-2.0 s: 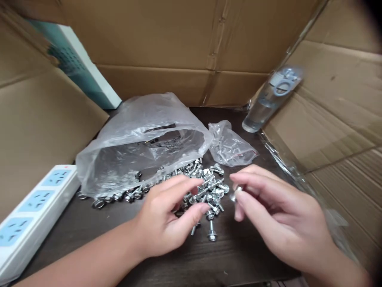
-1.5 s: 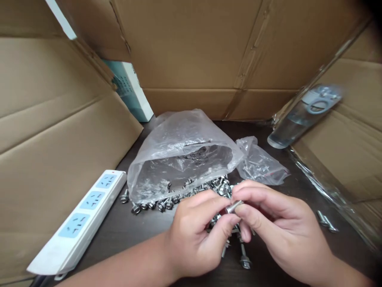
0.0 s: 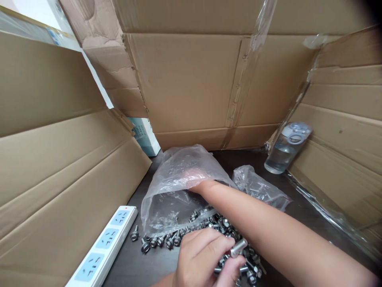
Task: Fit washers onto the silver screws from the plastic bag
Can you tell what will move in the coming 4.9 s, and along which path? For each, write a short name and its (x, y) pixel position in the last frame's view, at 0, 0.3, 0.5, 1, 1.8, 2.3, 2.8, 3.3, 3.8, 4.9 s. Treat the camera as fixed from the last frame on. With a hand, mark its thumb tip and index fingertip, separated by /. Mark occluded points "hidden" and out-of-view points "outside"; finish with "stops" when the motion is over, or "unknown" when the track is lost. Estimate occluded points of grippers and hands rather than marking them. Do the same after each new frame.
silver screw: (238, 248) (212, 210) (203, 199) (204, 198) (212, 206) (222, 221) (225, 223) (245, 248) (237, 227) (242, 236)
silver flat washer: hidden hidden (198, 190) (203, 191) (210, 208) (222, 222) (224, 226) (239, 251) (234, 230) (239, 238)
silver nut: hidden hidden hidden hidden hidden hidden hidden (210, 204) (250, 223) (247, 234)
left hand: (237, 255)/(238, 247) (216, 217)/(219, 218) (208, 202)/(212, 207) (209, 201)/(211, 210) (217, 213)/(221, 218) (225, 227)/(229, 236) (228, 230)/(231, 243) (248, 258)/(246, 268) (243, 237)/(237, 253) (245, 243)/(244, 262)

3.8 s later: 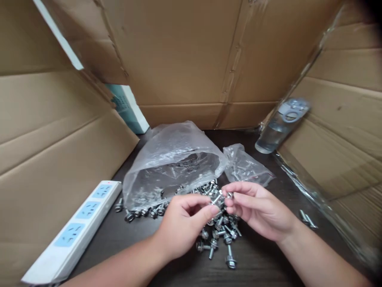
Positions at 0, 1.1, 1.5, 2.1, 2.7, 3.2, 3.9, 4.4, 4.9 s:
silver screw: (217, 199) (221, 208) (220, 208) (220, 205) (223, 211) (222, 208) (224, 210) (225, 211) (223, 207)
silver flat washer: (214, 203) (218, 209) (219, 208) (219, 205) (223, 211) (222, 209) (223, 210) (223, 211) (222, 208)
silver nut: (230, 195) (226, 205) (226, 208) (227, 203) (231, 209) (229, 206) (231, 209) (232, 209) (229, 206)
left hand: (221, 208)/(214, 222) (223, 213)/(220, 229) (216, 211)/(223, 212) (216, 208)/(222, 205) (218, 215)/(223, 209) (218, 212)/(222, 208) (220, 214)/(224, 208) (220, 216)/(227, 213) (218, 211)/(223, 207)
right hand: (234, 196)/(227, 190) (230, 210)/(220, 205) (229, 207)/(220, 205) (238, 203)/(226, 194) (232, 211)/(226, 208) (233, 216)/(227, 202) (233, 214)/(226, 204) (232, 213)/(227, 209) (234, 215)/(227, 200)

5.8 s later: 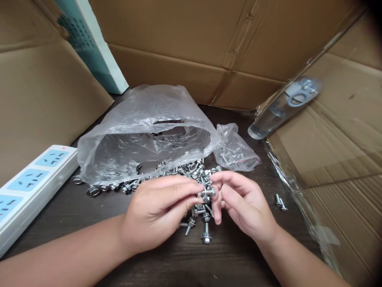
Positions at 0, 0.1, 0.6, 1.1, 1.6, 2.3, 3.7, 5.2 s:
right hand: (222, 190)/(212, 184) (219, 199)/(214, 180) (214, 192)/(213, 206) (216, 199)/(212, 186) (212, 196)/(211, 206) (214, 203)/(208, 188) (213, 202)/(208, 190) (210, 201)/(209, 190)

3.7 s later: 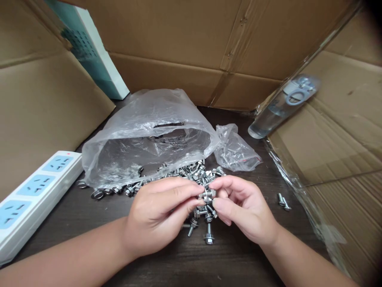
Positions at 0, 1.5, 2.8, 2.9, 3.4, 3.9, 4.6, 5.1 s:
silver screw: (207, 195) (206, 192) (206, 190) (206, 191) (206, 196) (205, 188) (203, 184) (204, 183)
silver flat washer: (205, 195) (205, 192) (210, 190) (210, 191) (212, 195) (207, 188) (206, 184) (206, 184)
silver nut: (213, 195) (212, 192) (214, 191) (213, 192) (213, 195) (211, 189) (211, 185) (210, 184)
left hand: (200, 200)/(209, 196) (200, 195)/(204, 189) (200, 192)/(207, 190) (201, 193)/(208, 191) (202, 198)/(212, 197) (200, 191)/(206, 188) (199, 188)/(202, 184) (197, 187)/(202, 182)
right hand: (214, 203)/(209, 190) (211, 201)/(209, 190) (212, 200)/(209, 190) (211, 199)/(208, 191) (213, 187)/(216, 204) (209, 195)/(206, 188) (215, 187)/(211, 193) (213, 191)/(207, 182)

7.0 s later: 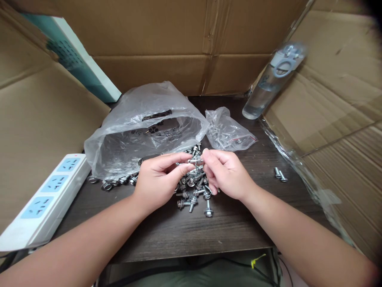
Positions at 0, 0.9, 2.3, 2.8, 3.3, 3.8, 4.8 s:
silver screw: (195, 161) (194, 165) (197, 169) (195, 164) (195, 169) stops
silver flat washer: (196, 161) (196, 165) (198, 169) (195, 164) (197, 169) stops
left hand: (192, 165)/(192, 158) (192, 168)/(196, 163) (193, 173)/(198, 169) (191, 167)/(194, 161) (191, 174)/(196, 169) (191, 169)/(194, 163) (193, 171)/(198, 164)
right hand: (201, 153)/(202, 170) (197, 161)/(202, 173) (202, 159)/(209, 179) (199, 171)/(196, 164) (199, 167)/(202, 181) (202, 167)/(198, 166) (199, 170)/(199, 172)

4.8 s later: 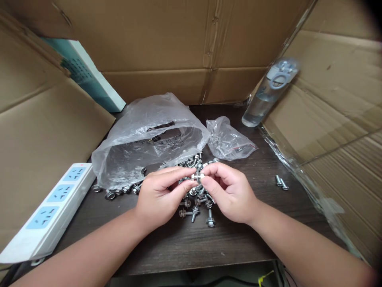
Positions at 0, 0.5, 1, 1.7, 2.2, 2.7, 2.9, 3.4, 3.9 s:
silver screw: (199, 177) (199, 177) (199, 176) (201, 181) (199, 177) (200, 185) (200, 184) (199, 178) (199, 182)
silver flat washer: (199, 177) (199, 177) (199, 176) (201, 181) (198, 177) (201, 185) (201, 184) (199, 178) (199, 182)
left hand: (196, 181)/(200, 173) (195, 181)/(201, 177) (195, 180)/(199, 176) (195, 186)/(200, 181) (196, 183)/(200, 178) (196, 189)/(204, 185) (196, 188)/(204, 184) (197, 182)/(201, 178) (196, 185)/(203, 182)
right hand: (202, 180)/(202, 182) (210, 168)/(211, 184) (204, 182)/(201, 176) (205, 169)/(212, 191) (203, 183)/(200, 176) (203, 181)/(207, 191) (202, 173)/(211, 193) (202, 183)/(199, 176) (202, 182)/(200, 186)

